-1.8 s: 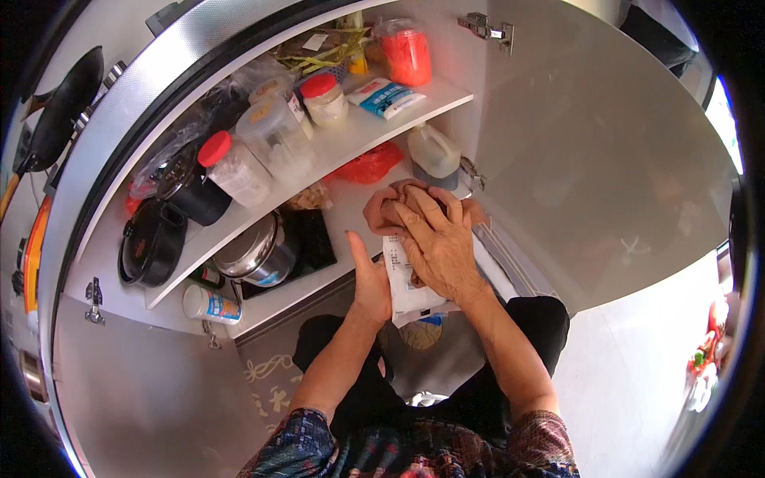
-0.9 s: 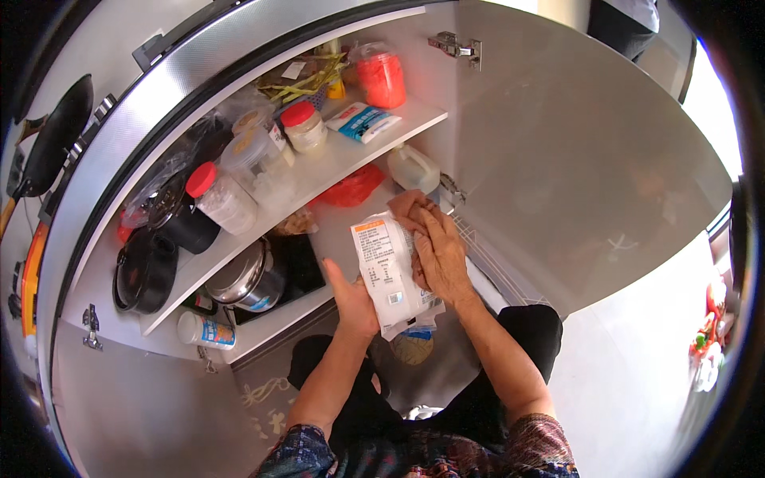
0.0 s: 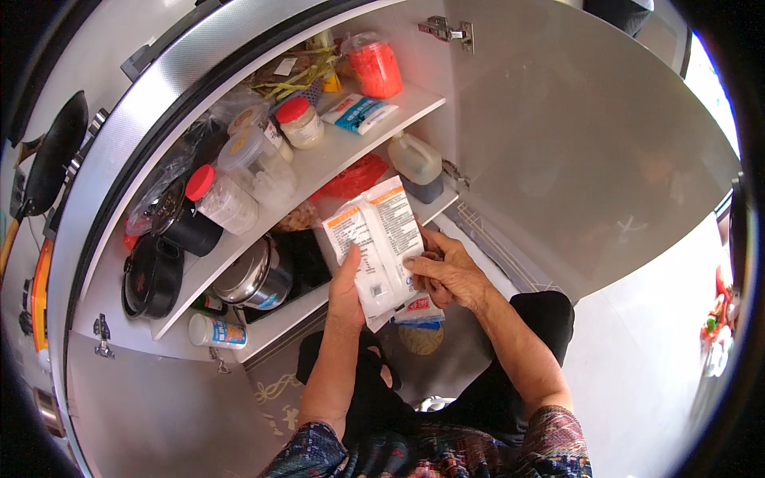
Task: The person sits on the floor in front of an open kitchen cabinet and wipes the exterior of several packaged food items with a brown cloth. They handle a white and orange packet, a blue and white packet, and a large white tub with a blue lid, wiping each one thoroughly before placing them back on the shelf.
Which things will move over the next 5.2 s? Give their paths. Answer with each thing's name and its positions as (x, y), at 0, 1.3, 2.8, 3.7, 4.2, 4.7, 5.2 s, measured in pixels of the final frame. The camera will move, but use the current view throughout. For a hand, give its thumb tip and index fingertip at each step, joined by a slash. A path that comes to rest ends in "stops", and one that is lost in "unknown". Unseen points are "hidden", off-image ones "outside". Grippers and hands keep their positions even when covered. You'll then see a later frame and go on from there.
brown cloth: (430, 272) (433, 220) (431, 205) (443, 244) (440, 246) (402, 268) (450, 249)
white and orange salt packet: (377, 251) (373, 243) (363, 240) (377, 245) (375, 245) (378, 246) (436, 299)
left hand: (355, 247)/(372, 229) (360, 244)/(383, 225) (325, 243)/(356, 215) (376, 254)/(388, 229) (366, 245)/(382, 227) (353, 242)/(392, 231) (414, 262)/(449, 260)
right hand: (407, 261)/(405, 240) (432, 256)/(428, 229) (418, 235)/(430, 206) (430, 232)/(427, 212) (439, 253)/(438, 234) (407, 311)/(390, 284) (470, 204)/(475, 185)

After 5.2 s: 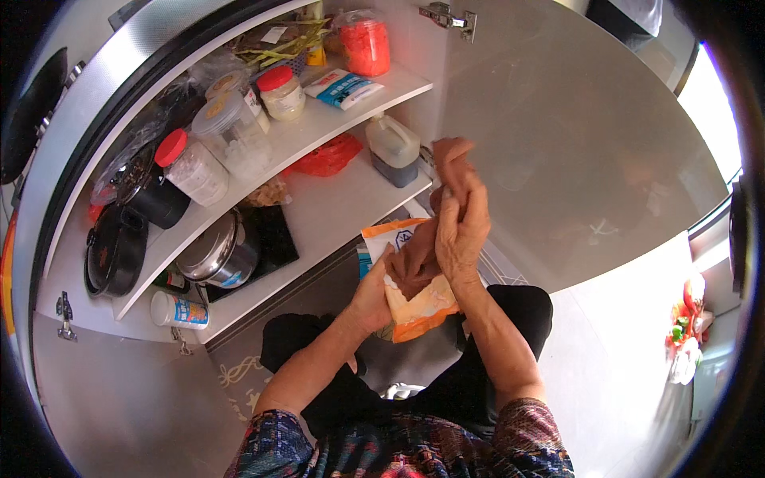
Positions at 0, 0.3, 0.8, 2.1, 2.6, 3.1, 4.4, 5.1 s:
brown cloth: (430, 233) (392, 248) (374, 212) (390, 254) (402, 217) (445, 241) (390, 258) (400, 259)
white and orange salt packet: (409, 284) (373, 233) (388, 275) (343, 232) (370, 250) (352, 237) (336, 233) (331, 233)
left hand: (389, 245)/(424, 245) (344, 224)/(396, 225) (335, 232)/(397, 223) (274, 227)/(331, 197) (368, 256)/(374, 229) (343, 233)/(349, 213) (357, 254)/(347, 219) (341, 234)/(329, 214)
right hand: (454, 189)/(461, 171) (391, 284)/(387, 256) (384, 234)/(378, 208) (407, 293)/(391, 283) (406, 238)/(400, 208) (435, 257)/(433, 228) (396, 256)/(392, 232) (398, 244)/(402, 225)

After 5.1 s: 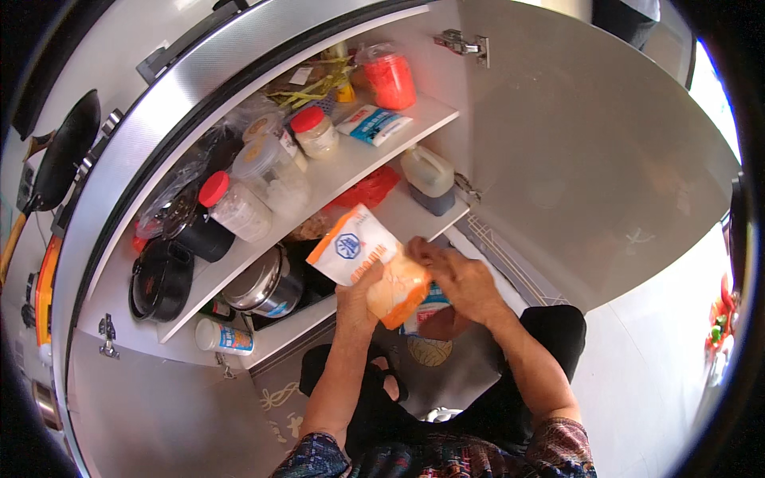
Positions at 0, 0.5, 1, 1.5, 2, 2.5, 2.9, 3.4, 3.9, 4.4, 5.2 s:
brown cloth: (438, 287) (437, 258) (426, 307) (430, 250) (462, 251) (413, 282) (418, 258) (447, 243) (468, 255) (418, 283) (423, 270)
white and orange salt packet: (371, 265) (375, 250) (360, 248) (387, 243) (398, 289) (396, 268) (428, 305) (421, 299) (431, 297) (392, 310) (393, 312)
left hand: (380, 266)/(368, 248) (371, 249)/(373, 236) (345, 241)/(360, 226) (402, 248)/(401, 234) (396, 278)/(400, 268) (397, 275)/(419, 266) (412, 282)/(427, 271) (406, 308)/(421, 281) (414, 301)/(429, 274) (398, 271)/(449, 272) (382, 254)/(422, 228)
right hand: (434, 273)/(438, 254) (447, 227)/(425, 226) (424, 266)/(406, 261) (420, 241)/(437, 213) (466, 245)/(471, 221) (424, 321)/(410, 290) (430, 280)/(413, 250) (452, 261)/(443, 236) (442, 264)/(439, 251) (428, 319)/(421, 303) (435, 296)/(424, 267)

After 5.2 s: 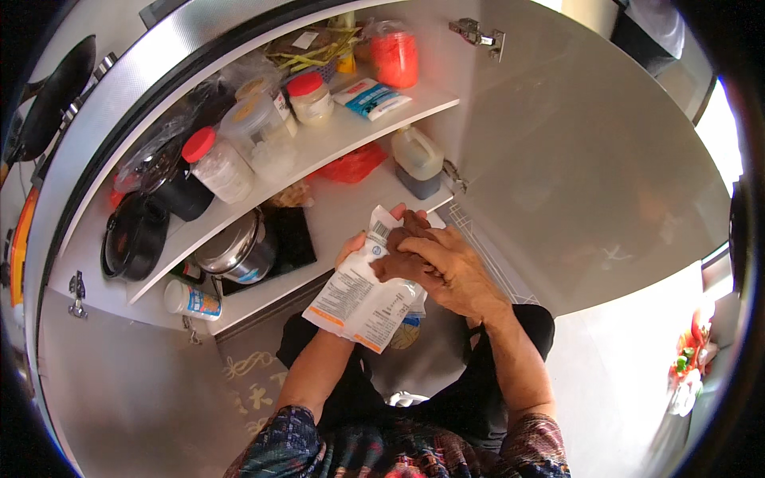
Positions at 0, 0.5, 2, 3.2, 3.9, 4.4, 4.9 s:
brown cloth: (404, 251) (403, 242) (412, 231) (468, 280) (473, 248) (437, 261) (433, 251)
white and orange salt packet: (368, 290) (379, 303) (368, 270) (405, 287) (421, 264) (406, 254) (390, 258)
left hand: (364, 229)/(408, 208) (381, 224)/(418, 213) (333, 216)/(384, 193) (343, 240)/(411, 252) (377, 250)/(378, 240) (374, 237)/(427, 251) (391, 267)/(408, 247)
right hand: (414, 279)/(406, 248) (406, 273)/(394, 247) (406, 256)/(416, 221) (458, 263)/(451, 263) (479, 249)/(471, 235) (429, 300)/(430, 287) (415, 295)/(420, 271)

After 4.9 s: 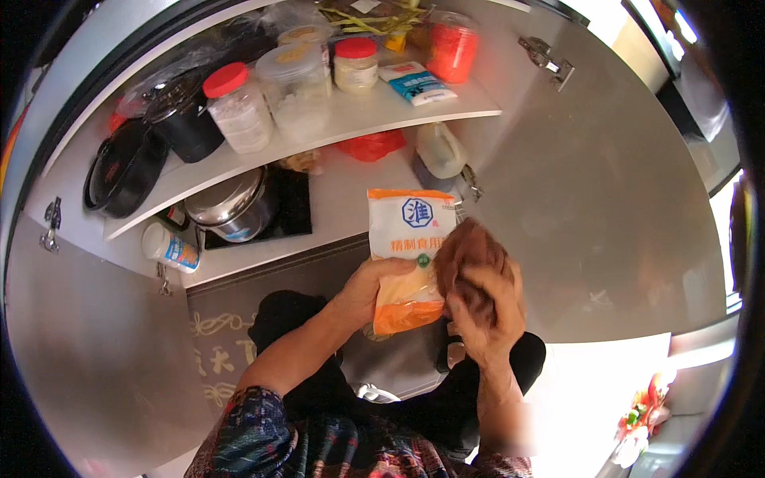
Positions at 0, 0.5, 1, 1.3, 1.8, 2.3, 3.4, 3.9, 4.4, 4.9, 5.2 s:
brown cloth: (467, 263) (459, 218) (410, 267) (400, 271) (438, 250) (438, 303) (481, 289) (478, 274) (488, 274) (506, 270) (517, 273)
white and orange salt packet: (410, 257) (417, 274) (399, 231) (398, 234) (399, 267) (409, 265) (433, 92) (413, 89) (425, 83) stops
left hand: (411, 266)/(429, 249) (408, 279)/(428, 260) (353, 217)/(411, 221) (336, 216)/(422, 219) (386, 265)/(415, 250) (404, 258)/(421, 252) (443, 88)/(421, 70) (414, 72)/(389, 63) (439, 95)/(427, 59) (444, 111)/(440, 81) (403, 234)/(382, 207)
right hand: (435, 303)/(453, 281) (449, 239)/(462, 216) (392, 316)/(384, 284) (380, 333)/(379, 317) (431, 262)/(441, 221) (441, 259)/(450, 234) (488, 266)/(494, 244) (483, 269)/(487, 246) (495, 272)/(499, 247) (519, 264)/(520, 244) (536, 258)/(531, 240)

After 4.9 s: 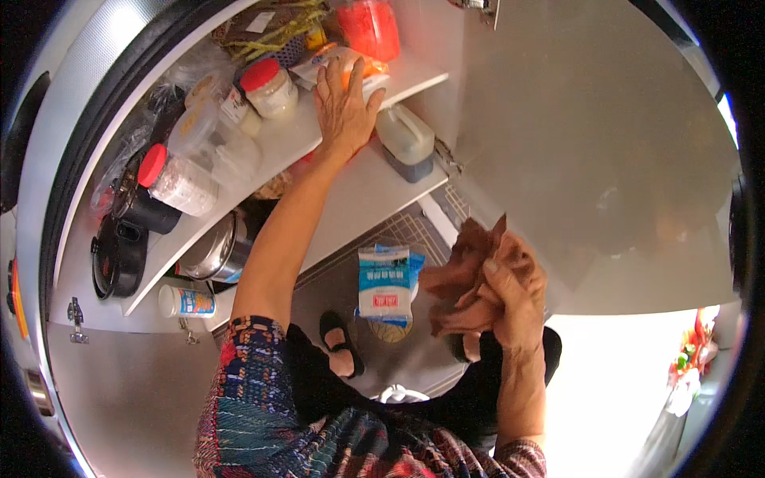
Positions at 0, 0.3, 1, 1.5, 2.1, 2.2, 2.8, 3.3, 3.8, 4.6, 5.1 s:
brown cloth: (472, 275) (487, 274) (487, 276) (480, 274) (381, 251) (372, 267) (394, 245) (359, 280) (373, 246) (346, 262) (383, 243)
blue and white salt packet: (384, 283) (384, 283) (385, 278) (384, 263) (357, 272) (346, 246) (370, 299) (352, 261) (361, 299) (382, 254) (351, 274)
left hand: (377, 97)/(361, 67) (380, 237)/(351, 216) (383, 282)/(373, 274) (372, 263)/(376, 249) (337, 242)/(376, 226) (328, 243)/(366, 228) (347, 268)/(381, 256) (305, 256)/(367, 237) (319, 259)/(373, 240) (313, 249)/(357, 227) (306, 247)/(356, 222)
right hand: (485, 267)/(488, 237) (506, 254)/(500, 229) (500, 249)/(495, 226) (487, 249)/(482, 223) (366, 303)/(368, 254) (361, 321)/(355, 272) (408, 244)/(427, 218) (353, 306)/(349, 274) (377, 262)/(371, 233) (356, 314)/(333, 291) (391, 255)/(388, 224)

